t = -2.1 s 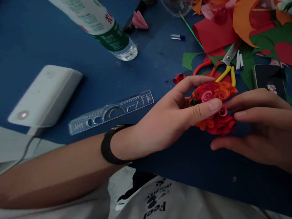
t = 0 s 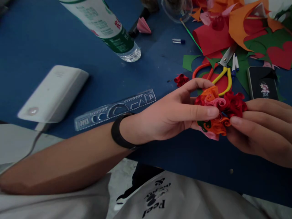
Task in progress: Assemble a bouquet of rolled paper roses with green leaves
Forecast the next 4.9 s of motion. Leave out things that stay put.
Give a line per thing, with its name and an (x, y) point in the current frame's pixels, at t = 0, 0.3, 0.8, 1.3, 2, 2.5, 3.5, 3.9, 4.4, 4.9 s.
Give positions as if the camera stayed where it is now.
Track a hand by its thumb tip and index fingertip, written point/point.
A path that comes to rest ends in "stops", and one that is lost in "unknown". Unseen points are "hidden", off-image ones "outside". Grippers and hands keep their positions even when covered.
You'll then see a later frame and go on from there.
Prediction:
bouquet of red, orange and pink paper roses: (219, 111) (219, 113) (216, 109) (213, 103) (213, 98) (213, 109) (210, 115) (212, 112) (214, 112) (214, 113)
left hand: (224, 113)/(213, 90) (225, 120)/(207, 95) (231, 120)/(214, 91) (225, 117)/(211, 82) (221, 115)/(211, 76) (218, 123)/(228, 87) (211, 116)/(226, 84) (218, 120)/(229, 83) (226, 119)/(228, 89) (229, 123)/(227, 87)
right hand: (220, 133)/(218, 130) (226, 133)/(220, 128) (225, 121)/(221, 122) (224, 116)/(225, 118) (233, 111)/(236, 93) (238, 118)/(233, 104) (197, 132)/(199, 113) (213, 130)/(210, 122) (226, 124)/(216, 137) (181, 140)/(183, 112)

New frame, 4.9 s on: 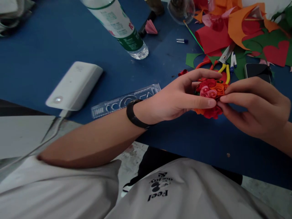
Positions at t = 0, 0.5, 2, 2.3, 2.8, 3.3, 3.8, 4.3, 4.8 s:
left hand: (222, 105)/(223, 79) (224, 102)/(221, 76) (226, 103)/(218, 78) (227, 101)/(216, 77) (220, 107)/(215, 81) (227, 104)/(218, 84) (224, 96)/(219, 80) (223, 106)/(219, 83) (221, 111)/(219, 83)
right hand: (184, 117)/(186, 93) (226, 99)/(225, 99) (228, 99)/(215, 100) (227, 96)/(216, 100) (224, 95)/(216, 103) (220, 101)/(215, 107) (232, 97)/(218, 101) (229, 103)/(218, 108) (226, 112)/(218, 115)

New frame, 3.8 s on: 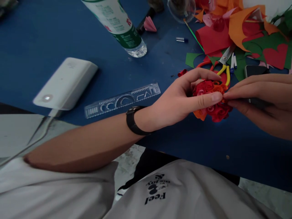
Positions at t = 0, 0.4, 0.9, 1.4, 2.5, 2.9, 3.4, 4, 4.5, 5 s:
left hand: (226, 99)/(220, 81) (224, 109)/(221, 84) (223, 114)/(220, 84) (226, 113)/(219, 88) (228, 108)/(217, 83) (223, 109)/(214, 80) (226, 105)/(215, 81) (225, 107)/(216, 83) (230, 108)/(218, 84) (230, 105)/(219, 84)
right hand: (234, 100)/(219, 103) (231, 106)/(219, 110) (227, 115)/(219, 117) unknown

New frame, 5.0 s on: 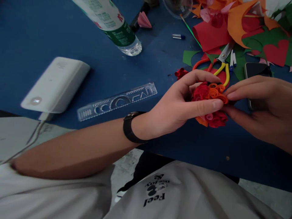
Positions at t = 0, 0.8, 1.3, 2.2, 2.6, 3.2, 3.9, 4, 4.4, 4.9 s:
bouquet of red, orange and pink paper roses: (209, 105) (212, 105) (212, 105) (212, 109) (212, 113) (209, 116) (210, 115) (211, 115) (210, 121) (212, 132)
left hand: (230, 106)/(218, 84) (231, 109)/(219, 85) (232, 114)/(217, 85) (230, 115)/(220, 90) (220, 111)/(214, 100) (216, 110)/(209, 108) (218, 110)/(210, 107) (219, 108)/(211, 108) (223, 115)/(212, 113) (253, 136)/(213, 116)
right hand: (221, 103)/(218, 104) (219, 106)/(226, 95) (203, 109)/(213, 89) (225, 103)/(216, 97) (226, 104)/(215, 101) (219, 102)/(219, 103) (218, 101)/(211, 103) (219, 101)/(210, 105) (218, 106)/(213, 113) (223, 118)/(221, 127)

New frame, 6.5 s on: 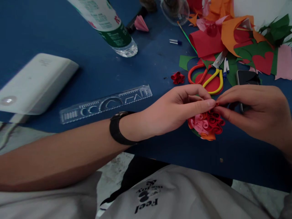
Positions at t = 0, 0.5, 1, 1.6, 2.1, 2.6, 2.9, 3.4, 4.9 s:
bouquet of red, orange and pink paper roses: (206, 120) (210, 110) (207, 118) (206, 117) (204, 115) (205, 110) (206, 99) (208, 88) (213, 87)
left hand: (227, 107)/(209, 109) (225, 110)/(212, 90) (226, 121)/(218, 95) (219, 121)/(217, 96) (219, 119)/(217, 96) (216, 104)/(217, 83) (212, 85)/(210, 80) (213, 91)/(206, 64) (206, 76)/(220, 60)
right hand: (214, 106)/(213, 114) (220, 102)/(217, 112) (215, 116)/(221, 129) (209, 120)/(220, 110) (219, 115)/(213, 119) (215, 117)/(218, 116) (202, 134)/(229, 109) (210, 113)/(233, 90) (225, 106)/(226, 81)

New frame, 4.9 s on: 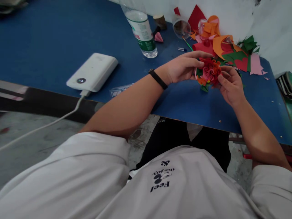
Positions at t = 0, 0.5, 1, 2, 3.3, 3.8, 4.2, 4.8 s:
left hand: (205, 65)/(212, 57) (200, 70)/(206, 55) (207, 81)/(207, 66) (207, 83)/(208, 68) (210, 73)/(214, 58) (212, 78)/(213, 66) (210, 82)/(216, 61) (205, 87)/(214, 69)
right hand: (216, 77)/(216, 70) (222, 74)/(220, 67) (216, 77)/(218, 74) (217, 77)/(220, 68) (209, 82)/(213, 81) (211, 83)/(215, 81) (213, 80)/(221, 77) (212, 84)/(215, 76)

